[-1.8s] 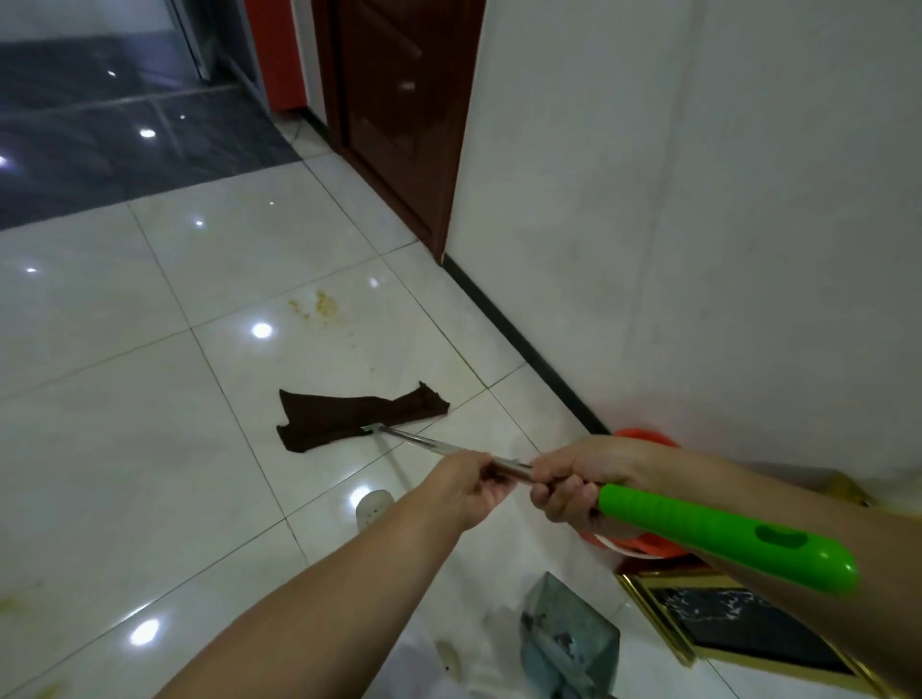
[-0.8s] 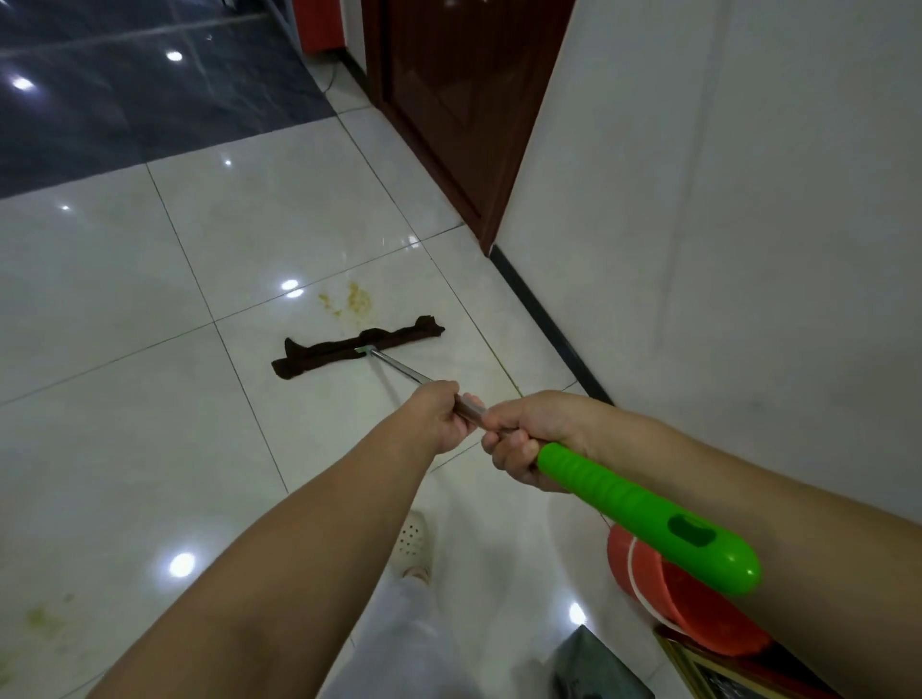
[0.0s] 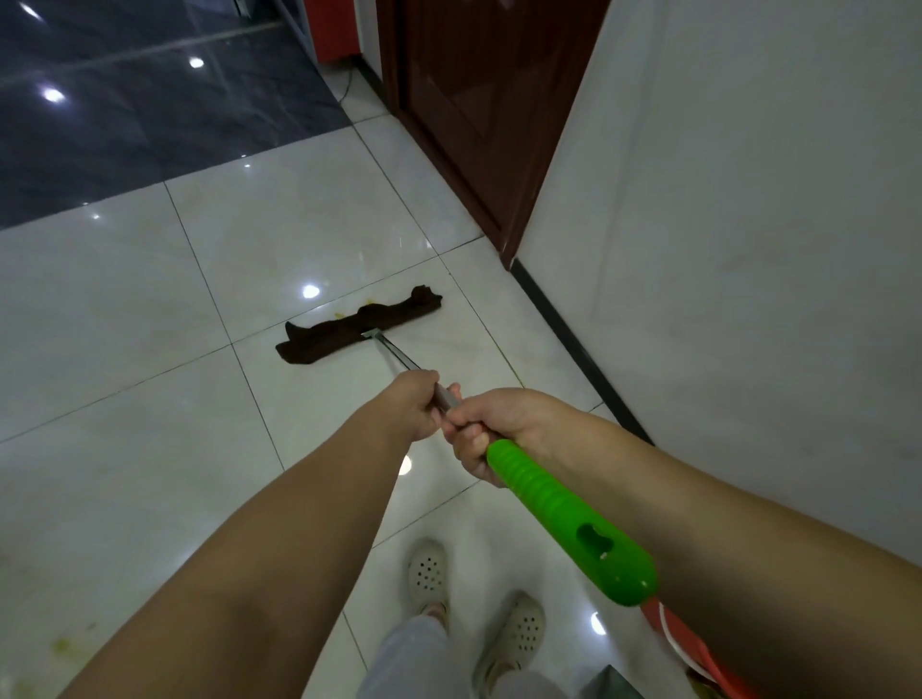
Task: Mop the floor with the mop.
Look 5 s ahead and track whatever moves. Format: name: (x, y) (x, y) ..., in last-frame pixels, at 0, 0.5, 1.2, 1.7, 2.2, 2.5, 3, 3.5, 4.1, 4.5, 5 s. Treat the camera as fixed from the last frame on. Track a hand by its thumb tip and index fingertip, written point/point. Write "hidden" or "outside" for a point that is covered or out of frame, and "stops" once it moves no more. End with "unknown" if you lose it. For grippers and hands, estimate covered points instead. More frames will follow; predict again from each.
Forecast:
mop with green handle and brown cloth head: (413, 368) (540, 450) (596, 480) (502, 326) (421, 207) (404, 185) (422, 192) (541, 241) (645, 264) (612, 262) (503, 195)
left hand: (439, 375)/(440, 383) (560, 448)/(570, 463) (603, 472)/(619, 484) (524, 345)/(535, 346) (450, 240)/(452, 236) (435, 214)/(444, 217) (445, 217)/(450, 229) (552, 264)/(563, 274) (631, 284)/(656, 288) (604, 281)/(622, 284) (513, 220)/(527, 224)
right hand: (447, 426)/(447, 420) (624, 530)/(634, 517) (691, 550)/(746, 563) (561, 355)/(580, 350) (461, 220)/(465, 202) (437, 191)/(437, 179) (455, 201)/(449, 188) (615, 260)/(601, 245) (745, 276)/(779, 257) (705, 276)/(726, 257) (571, 196)/(582, 179)

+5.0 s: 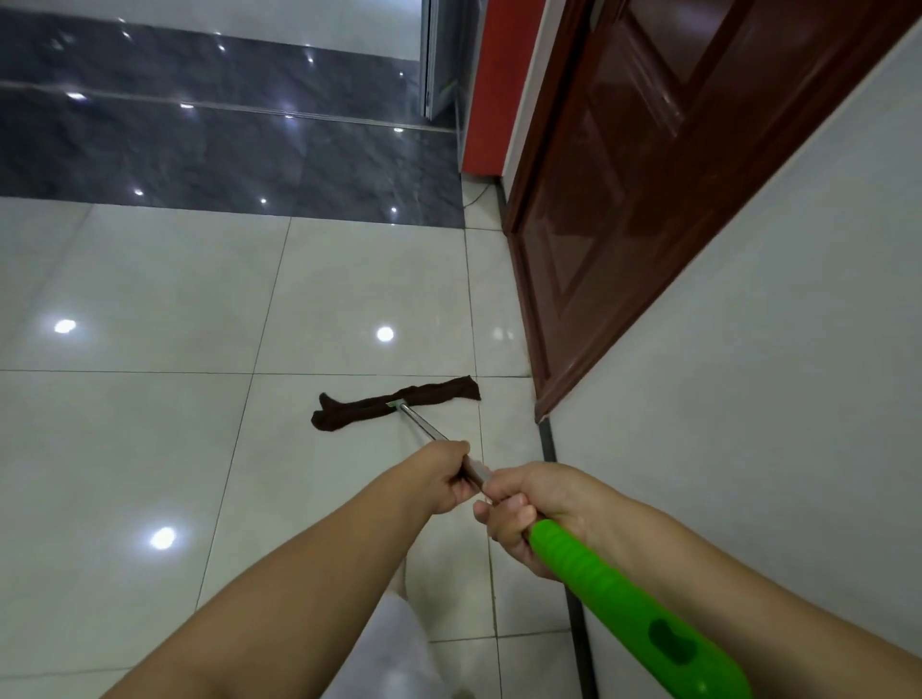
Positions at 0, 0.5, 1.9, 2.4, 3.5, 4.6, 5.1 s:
mop with green handle and brown cloth head: (439, 438) (385, 295) (383, 400) (406, 543) outside outside (416, 574)
left hand: (468, 448)/(476, 464) (411, 316)/(416, 324) (405, 411)/(417, 421) (445, 537)/(462, 547) outside outside (453, 560)/(458, 573)
right hand: (480, 501)/(488, 499) (401, 323)/(399, 319) (435, 447)/(420, 415) (502, 621)/(464, 578) outside outside (465, 681)/(473, 663)

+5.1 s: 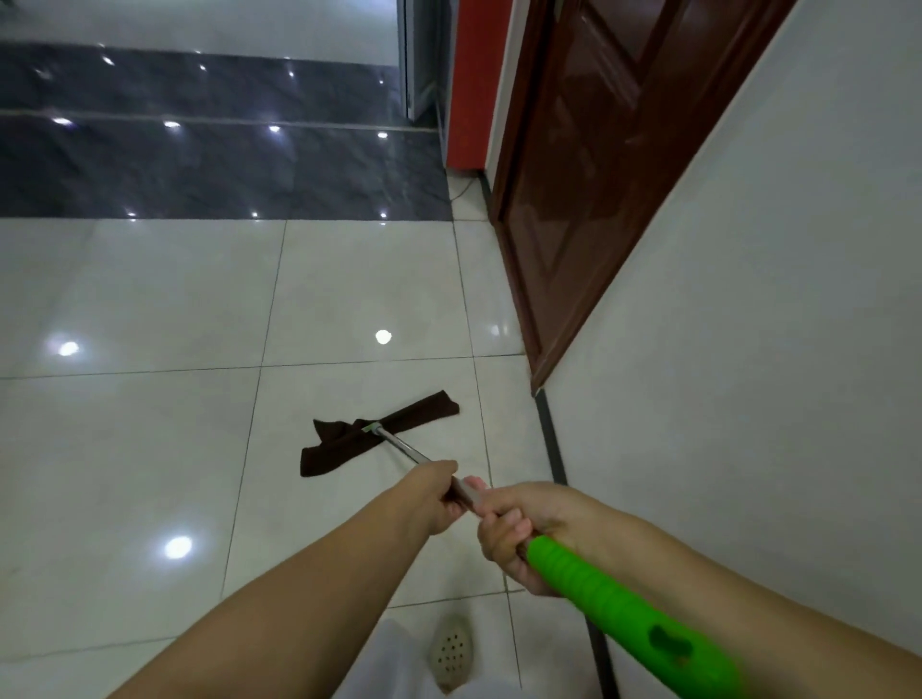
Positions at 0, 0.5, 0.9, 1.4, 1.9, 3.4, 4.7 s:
mop with green handle and brown cloth head: (425, 461) (382, 330) (345, 251) (304, 211) (228, 229) outside outside
left hand: (456, 467)/(461, 477) (407, 343)/(411, 351) (373, 261)/(382, 276) (328, 221)/(342, 230) (249, 243)/(259, 235) outside outside
right hand: (467, 511)/(471, 490) (413, 347)/(416, 335) (383, 246)/(364, 241) (357, 181)/(330, 187) (292, 182)/(257, 197) outside outside

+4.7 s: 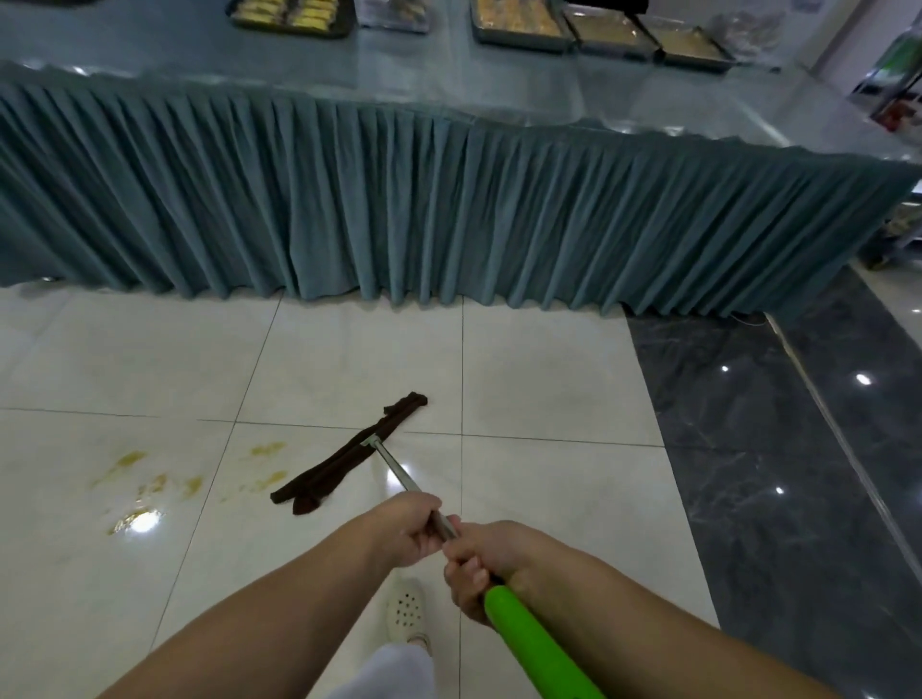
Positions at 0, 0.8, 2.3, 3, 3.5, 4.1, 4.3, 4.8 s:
mop with green handle and brown cloth head: (415, 491) (399, 349) (469, 314) (339, 288) (261, 300) (247, 300) (288, 296) (412, 258)
left hand: (441, 507)/(445, 515) (424, 344)/(435, 351) (490, 302)/(500, 290) (361, 305)/(366, 295) (286, 320)/(292, 312) (261, 320)/(268, 310) (297, 315)/(306, 304) (415, 280)/(422, 267)

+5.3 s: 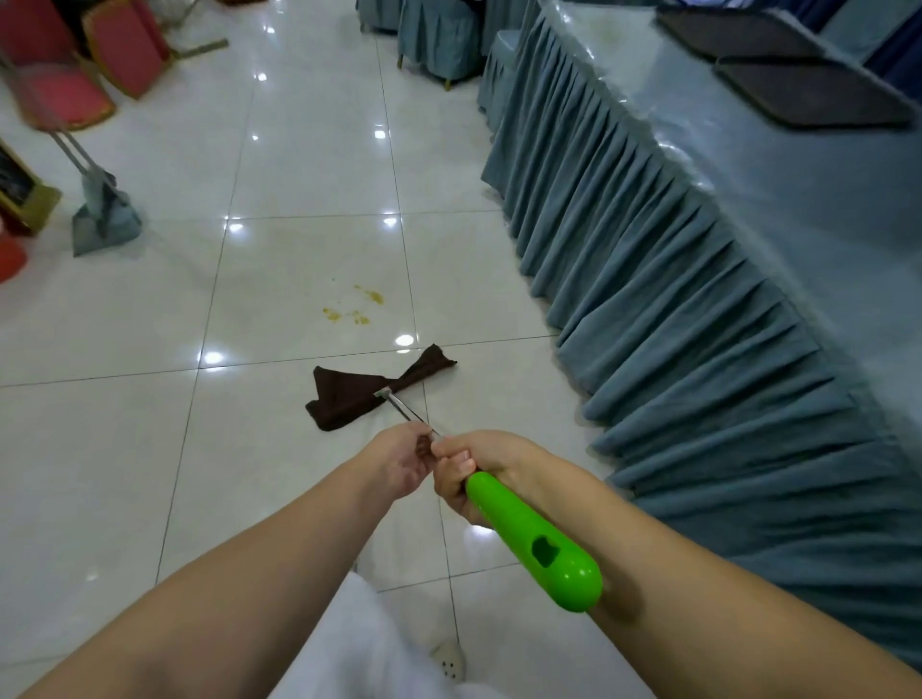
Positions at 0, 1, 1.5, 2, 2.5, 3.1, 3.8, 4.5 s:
mop with green handle and brown cloth head: (415, 419) (312, 238) (307, 202) (334, 195) (407, 215) (402, 200) (309, 117) (292, 111)
left hand: (433, 437)/(430, 439) (337, 274)/(334, 267) (328, 235)/(326, 231) (347, 225)/(349, 219) (422, 247)/(426, 249) (428, 235)/(432, 232) (332, 155)/(327, 144) (313, 151)/(309, 145)
right hand: (428, 454)/(445, 450) (304, 234)/(313, 223) (299, 196)/(309, 188) (330, 203)/(339, 185) (418, 218)/(425, 201) (428, 195)/(431, 192) (312, 107)/(318, 107) (285, 102)/(293, 93)

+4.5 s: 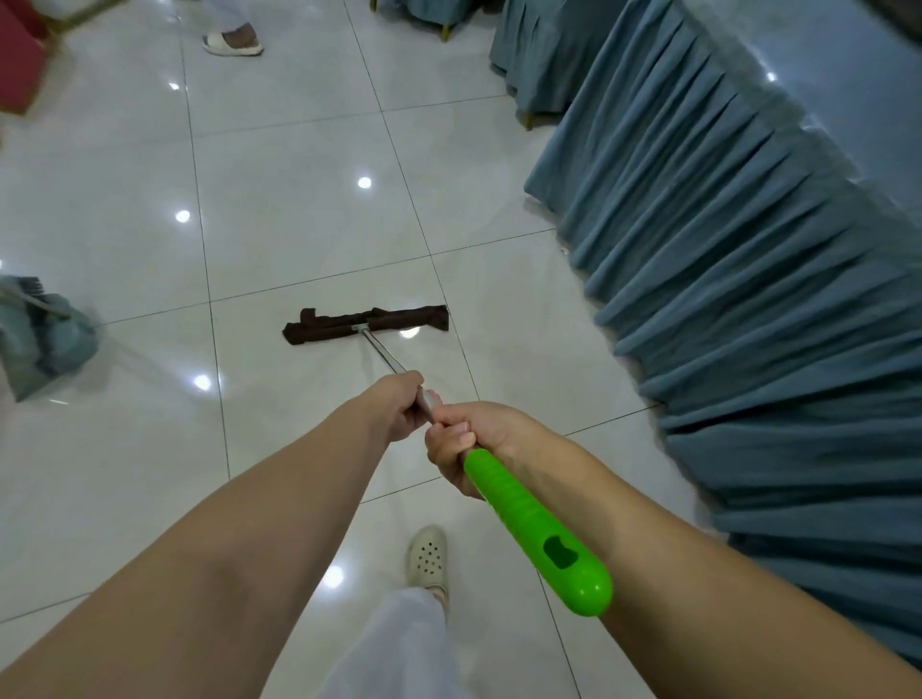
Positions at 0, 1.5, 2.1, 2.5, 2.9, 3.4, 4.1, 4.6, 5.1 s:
mop with green handle and brown cloth head: (401, 370) outside outside outside outside (471, 462) (317, 288) (193, 320) (80, 398)
left hand: (421, 386)/(420, 391) outside outside outside outside (497, 466)/(499, 477) (349, 306)/(351, 311) (236, 335)/(237, 335) (142, 400)/(152, 398)
right hand: (420, 419)/(435, 404) outside outside outside outside (504, 561)/(511, 567) (330, 334)/(318, 309) (221, 364)/(200, 341) (136, 419)/(107, 401)

